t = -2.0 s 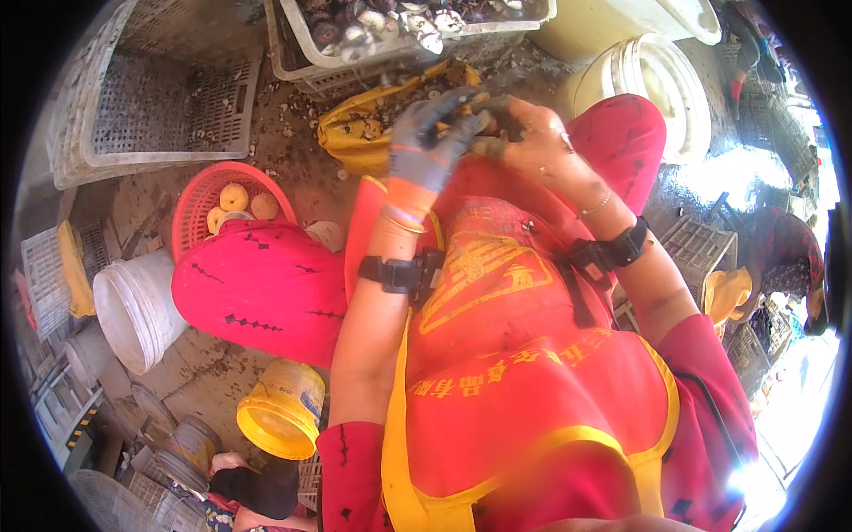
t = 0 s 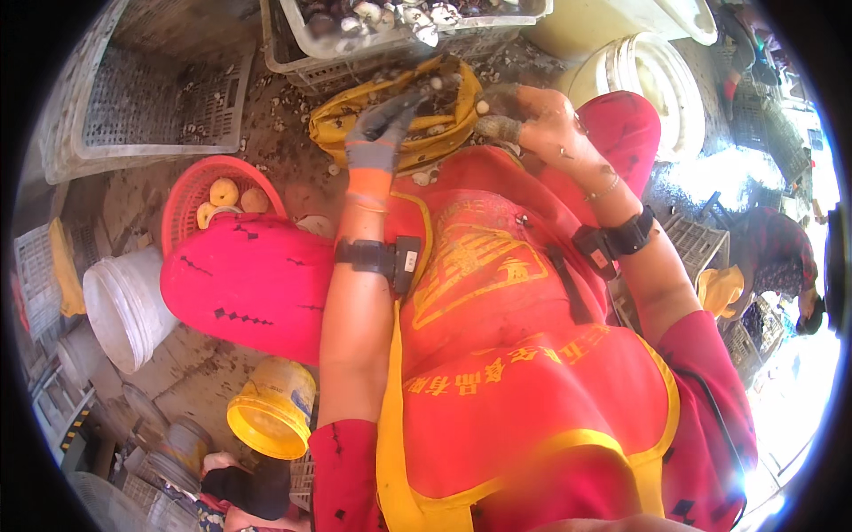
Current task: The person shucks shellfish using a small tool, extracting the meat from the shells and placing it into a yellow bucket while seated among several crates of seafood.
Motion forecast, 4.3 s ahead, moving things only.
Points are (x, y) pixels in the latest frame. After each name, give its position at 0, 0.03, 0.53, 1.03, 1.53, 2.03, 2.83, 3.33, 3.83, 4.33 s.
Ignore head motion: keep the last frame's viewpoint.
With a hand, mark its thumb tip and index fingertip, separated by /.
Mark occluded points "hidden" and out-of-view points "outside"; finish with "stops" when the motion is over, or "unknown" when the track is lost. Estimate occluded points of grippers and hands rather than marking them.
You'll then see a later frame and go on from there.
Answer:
small peeling knife: (423, 93) (431, 94) (455, 96) (426, 94) (436, 94) (446, 93) (449, 95) (450, 95) (449, 100) (444, 98)
water chestnut: (487, 106) (487, 106) (503, 87) (476, 130) (484, 115) (490, 98) (478, 103) (477, 106) (478, 111) (483, 106)
left hand: (419, 111)/(417, 94) (428, 112)/(427, 95) (433, 115)/(434, 100) (422, 114)/(421, 101) (424, 116)/(441, 93) (424, 114)/(436, 89) (436, 117)/(439, 100) stops
right hand: (488, 126)/(483, 99) (488, 126)/(482, 99) (494, 98)/(498, 65) (475, 149)/(470, 133) (484, 125)/(489, 113) (512, 99)/(491, 89) (508, 106)/(490, 93) (507, 110)/(490, 90) (502, 111)/(485, 93) (500, 110)/(482, 97)

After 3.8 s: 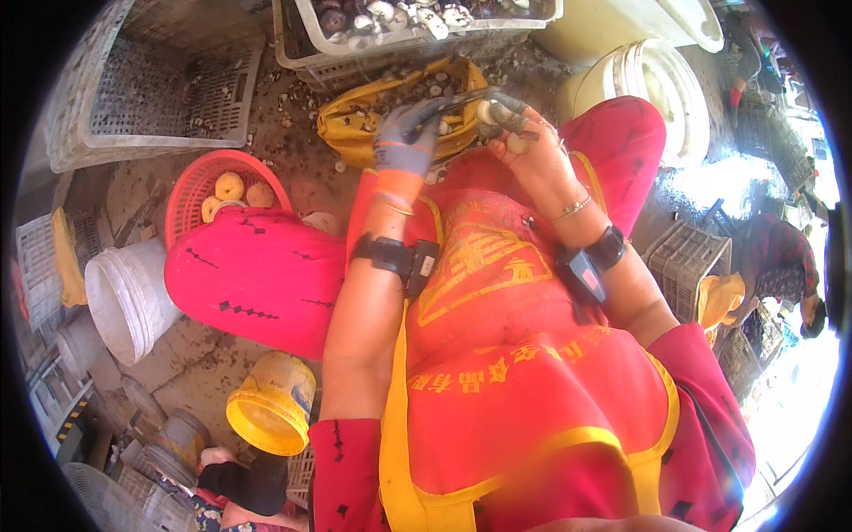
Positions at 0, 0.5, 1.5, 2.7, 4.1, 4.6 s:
small peeling knife: (459, 100) (454, 98) (451, 101) (440, 102) (453, 84) (475, 108)
water chestnut: (516, 144) (516, 138) (517, 139) (518, 114) hidden hidden
water chestnut: (487, 112) (492, 107) (490, 110) (505, 98) hidden hidden
water chestnut: hidden hidden hidden hidden (465, 119) (490, 117)
left hand: (451, 118)/(456, 104) (450, 120)/(451, 102) (440, 119)/(442, 102) (425, 122)/(422, 113) (439, 113)/(435, 100) (447, 113)/(454, 99)
right hand: (511, 112)/(495, 94) (509, 111)/(492, 98) (512, 113)/(494, 101) (519, 80)/(501, 64) (468, 137)/(464, 109) (489, 121)/(483, 96)

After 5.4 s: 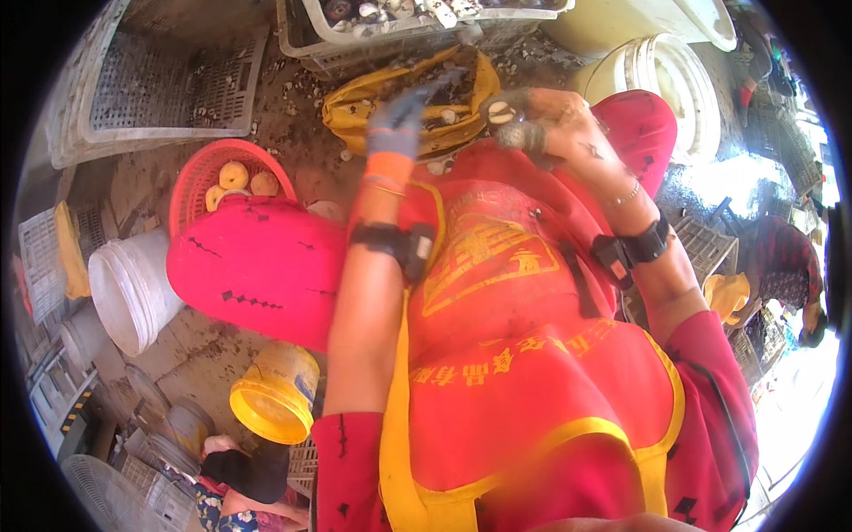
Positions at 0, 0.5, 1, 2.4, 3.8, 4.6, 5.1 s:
small peeling knife: (437, 84) (475, 103) (425, 81) (454, 74) (432, 88) (430, 88) (448, 86)
water chestnut: (501, 113) (495, 114) (512, 116) hidden hidden hidden (529, 131)
water chestnut: hidden hidden hidden (499, 102) (488, 120) (497, 109) (500, 97)
left hand: (423, 106)/(427, 93) (461, 116)/(472, 100) (423, 99)/(424, 84) (439, 102)/(438, 91) (436, 110)/(442, 92) (424, 106)/(429, 92) (443, 105)/(451, 83)
right hand: (508, 125)/(496, 109) (498, 125)/(495, 104) (514, 133)/(504, 103) (487, 118)/(486, 93) (491, 142)/(485, 124) (502, 118)/(499, 95) (525, 105)/(506, 91)

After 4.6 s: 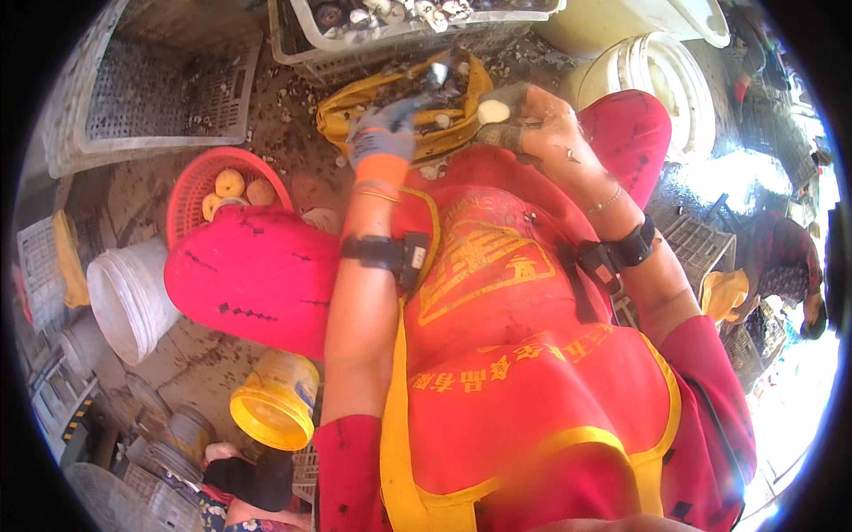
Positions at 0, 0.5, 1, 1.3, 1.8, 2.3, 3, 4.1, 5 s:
small peeling knife: (426, 90) (444, 88) (467, 87) (494, 109) (472, 90) (484, 108) (458, 94) (476, 97) (459, 98)
water chestnut: hidden (525, 133) (507, 132) (509, 137) (512, 137) (504, 140) (512, 136) hidden (505, 140)
left hand: (419, 108)/(424, 94) (439, 108)/(447, 85) (443, 109)/(449, 93) (468, 124)/(496, 106) (448, 114)/(457, 95) (452, 116)/(463, 94) (442, 115)/(445, 98) (448, 112)/(457, 97) (447, 117)/(451, 101)
right hand: (498, 121)/(495, 97) (521, 107)/(502, 93) (514, 106)/(494, 95) (504, 121)/(489, 117) (508, 112)/(488, 95) (512, 116)/(496, 101) (513, 108)/(495, 96) (506, 118)/(495, 95) (511, 122)/(500, 107)

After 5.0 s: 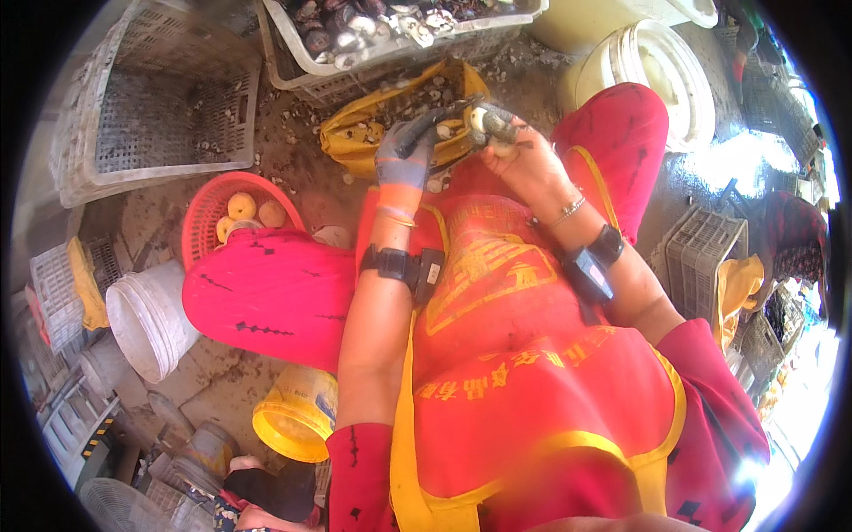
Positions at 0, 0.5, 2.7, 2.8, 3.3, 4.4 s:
small peeling knife: (453, 110) (455, 113) (428, 90) (418, 77) (459, 99) (472, 117)
water chestnut: hidden hidden outside (459, 58) (461, 132) (496, 119)
left hand: (443, 131)/(445, 114) (446, 136)/(446, 119) (417, 119)/(415, 106) (417, 111)/(416, 98) (454, 128)/(456, 117) (447, 130)/(465, 113)
right hand: (506, 129)/(494, 115) (499, 126)/(481, 105) outside (460, 64)/(460, 47) (466, 153)/(463, 122) (492, 135)/(483, 107)

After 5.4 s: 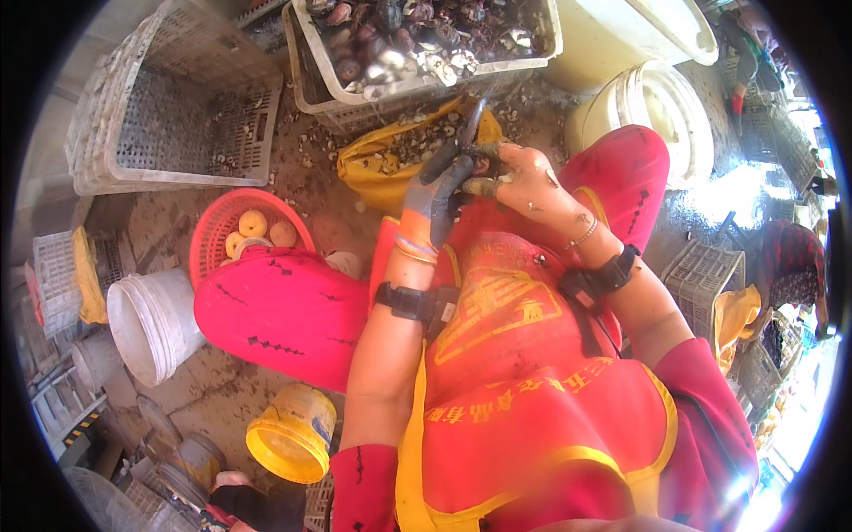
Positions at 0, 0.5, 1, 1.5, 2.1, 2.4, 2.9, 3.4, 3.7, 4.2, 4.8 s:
small peeling knife: (470, 128) (493, 151) (477, 145) (476, 154) (463, 145) (483, 155) (469, 150) (476, 154) (435, 133) (451, 140) (475, 144)
water chestnut: (482, 164) (507, 152) (514, 130) (513, 138) (499, 155) (504, 161) (501, 159) (504, 162) (517, 170) (513, 160) (506, 152)
left hand: (463, 164)/(460, 147) (455, 158)/(458, 146) (453, 166)/(453, 153) (453, 173)/(454, 162) (452, 166)/(460, 152) (467, 171)/(477, 158) (455, 170)/(470, 155) (460, 171)/(480, 154) (424, 159)/(429, 148) (429, 163)/(434, 146) (464, 166)/(468, 147)
right hand: (477, 184)/(478, 156) (503, 162)/(496, 135) (511, 147)/(514, 114) (510, 153)/(511, 121) (500, 169)/(494, 154) (507, 175)/(498, 152) (516, 179)/(501, 156) (520, 177)/(505, 152) (520, 184)/(513, 163) (520, 177)/(508, 153) (526, 154)/(507, 147)

